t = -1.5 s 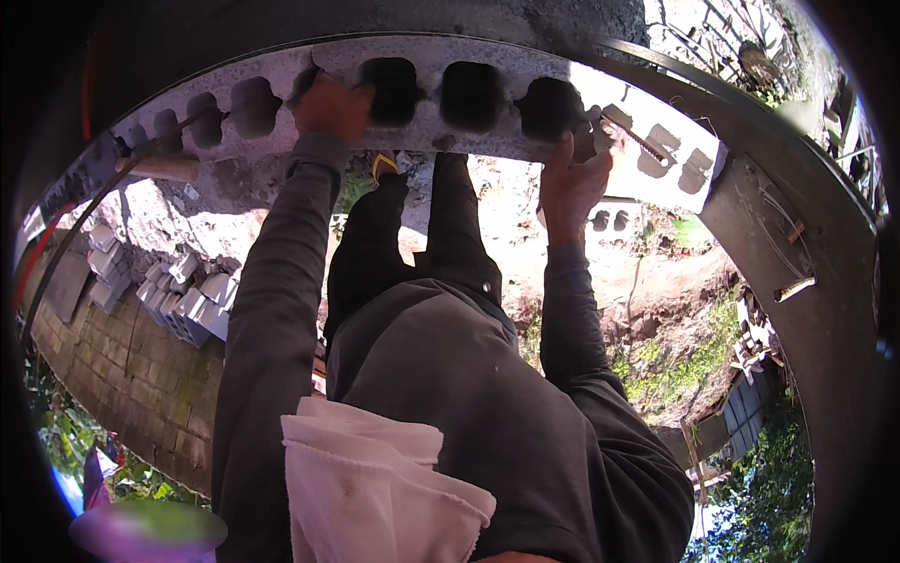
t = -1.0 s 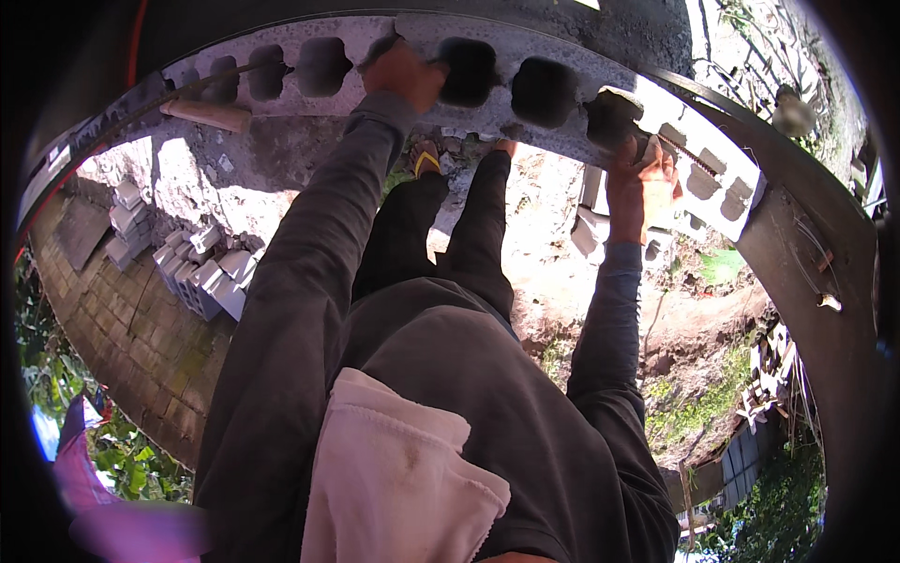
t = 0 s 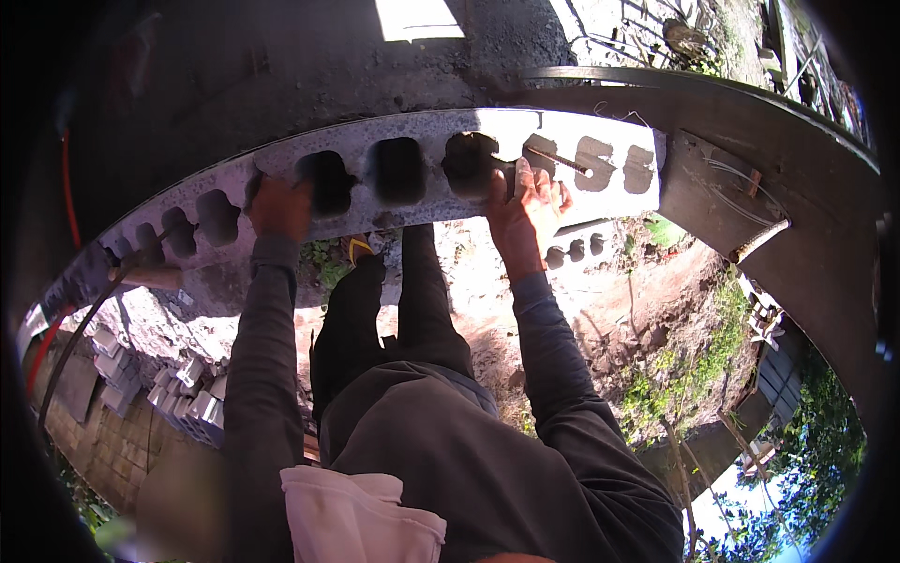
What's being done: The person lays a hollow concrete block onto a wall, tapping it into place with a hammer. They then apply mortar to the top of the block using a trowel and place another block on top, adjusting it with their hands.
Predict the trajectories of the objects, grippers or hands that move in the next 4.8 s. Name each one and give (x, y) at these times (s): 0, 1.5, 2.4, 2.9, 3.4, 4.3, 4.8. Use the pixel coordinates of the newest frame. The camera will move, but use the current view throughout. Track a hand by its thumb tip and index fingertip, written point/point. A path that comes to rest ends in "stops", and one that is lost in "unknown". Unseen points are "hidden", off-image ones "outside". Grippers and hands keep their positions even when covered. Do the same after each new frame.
gray hollow concrete block: (398, 172) (396, 176) (409, 182) (409, 190) (422, 190) (409, 189) (410, 200)
left hand: (309, 178)/(280, 183) (501, 83)/(493, 84) (503, 115)/(499, 119) (507, 124)/(502, 130) (535, 83)/(513, 90) (563, 228)/(556, 222) (582, 200)/(567, 188)
right hand: (503, 173)/(527, 154) (537, 208)/(531, 206) (532, 191)/(545, 177) (528, 206)/(537, 199) (545, 199)/(532, 213) (492, 21)/(515, 32) (496, 52)/(515, 57)

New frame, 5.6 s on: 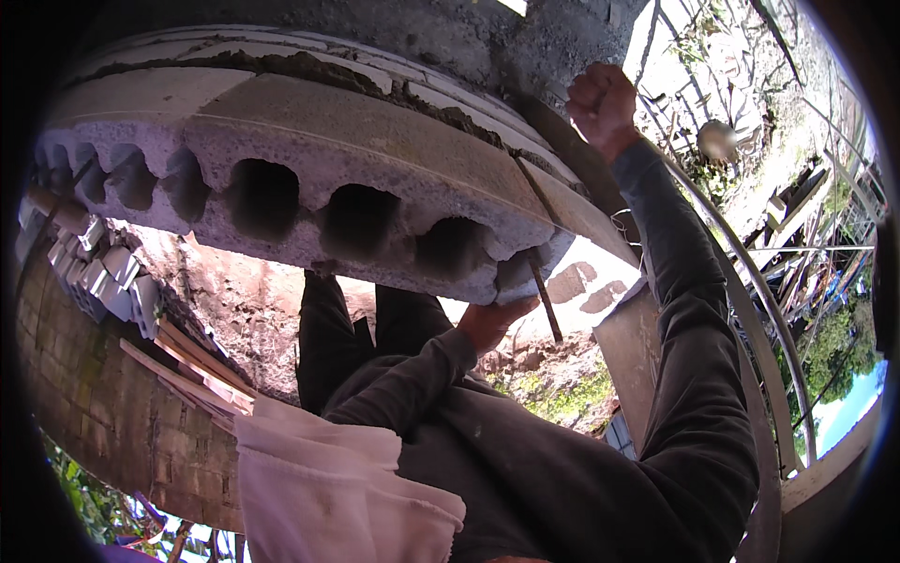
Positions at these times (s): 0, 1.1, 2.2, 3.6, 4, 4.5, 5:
gray hollow concrete block: (360, 203) (362, 203) (357, 200) (348, 182) (346, 181) (352, 179) (341, 185)
left hand: (532, 303)/(530, 281) (532, 304)/(532, 288) (532, 314)/(528, 292) (518, 290)/(515, 279) stops
right hand: (594, 67)/(610, 92) (556, 107)/(569, 127) (535, 123)/(551, 142) (531, 139)/(535, 142) (528, 131)/(537, 129) (554, 156)/(556, 153) (605, 151)/(598, 150)

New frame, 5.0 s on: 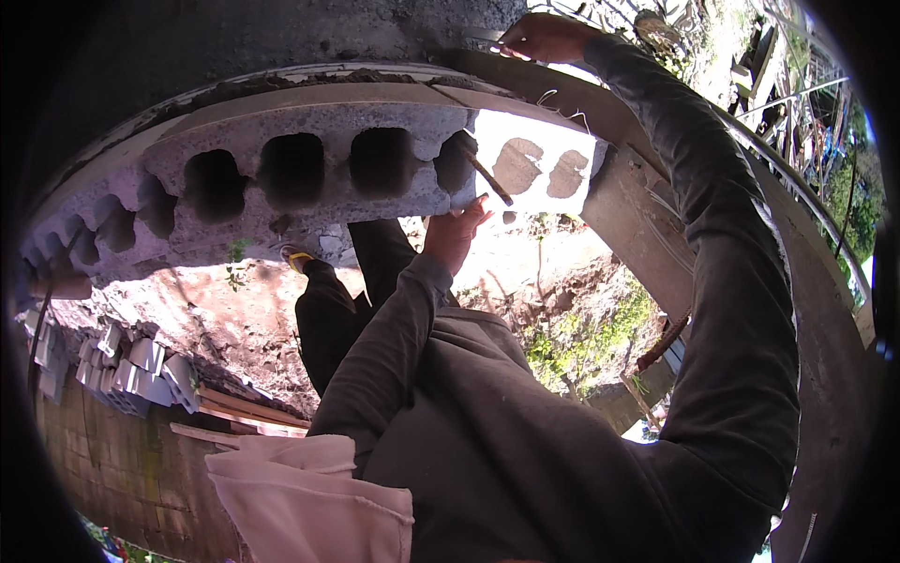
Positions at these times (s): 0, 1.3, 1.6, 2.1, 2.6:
left hand: (490, 204)/(490, 204) (481, 240)/(480, 228) (476, 246)/(474, 236) (472, 233)/(469, 224) (479, 232)/(474, 218)
right hand: (524, 52)/(521, 56) (567, 93)/(572, 101) (584, 107)/(585, 106) (591, 129)/(590, 127) (557, 54)/(558, 68)

